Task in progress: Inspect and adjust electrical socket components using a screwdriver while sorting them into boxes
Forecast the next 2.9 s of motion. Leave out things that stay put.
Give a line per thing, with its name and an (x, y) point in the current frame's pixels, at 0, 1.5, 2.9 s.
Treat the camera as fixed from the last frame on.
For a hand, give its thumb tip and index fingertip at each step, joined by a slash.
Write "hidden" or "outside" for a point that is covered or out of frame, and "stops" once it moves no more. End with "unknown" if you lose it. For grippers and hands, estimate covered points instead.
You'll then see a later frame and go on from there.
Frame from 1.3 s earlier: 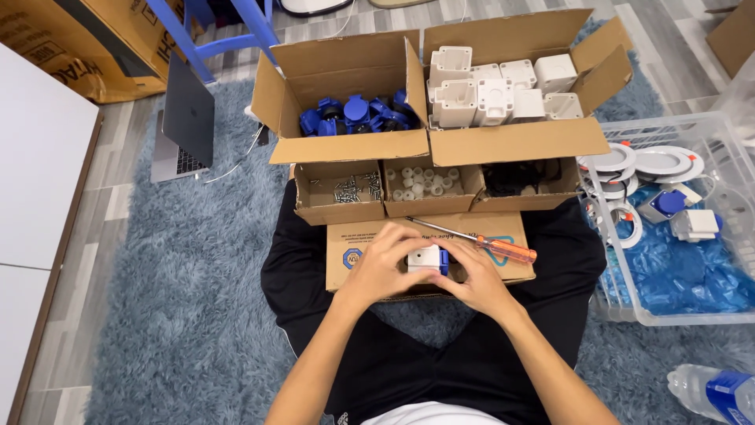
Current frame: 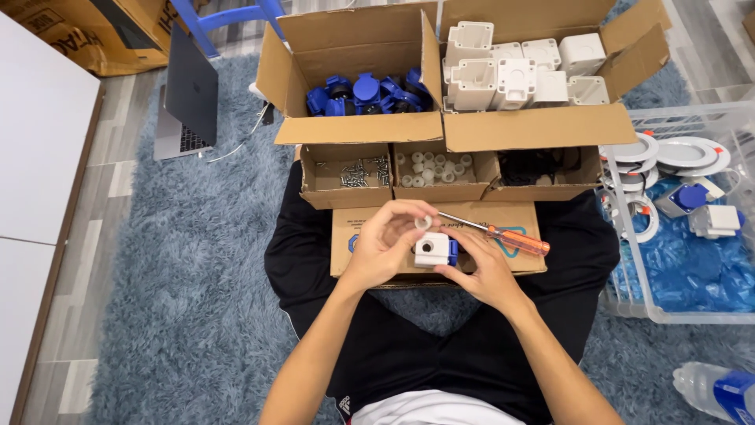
small white plastic gland nut: (422, 222) (400, 195) hidden
orange-handled screwdriver: (494, 233) (494, 233) (523, 246)
left hand: (428, 230)/(429, 216) (429, 192)/(420, 185) (446, 265)/(440, 237)
right hand: (436, 265)/(441, 227) (436, 267)/(441, 228) (555, 267)/(561, 249)

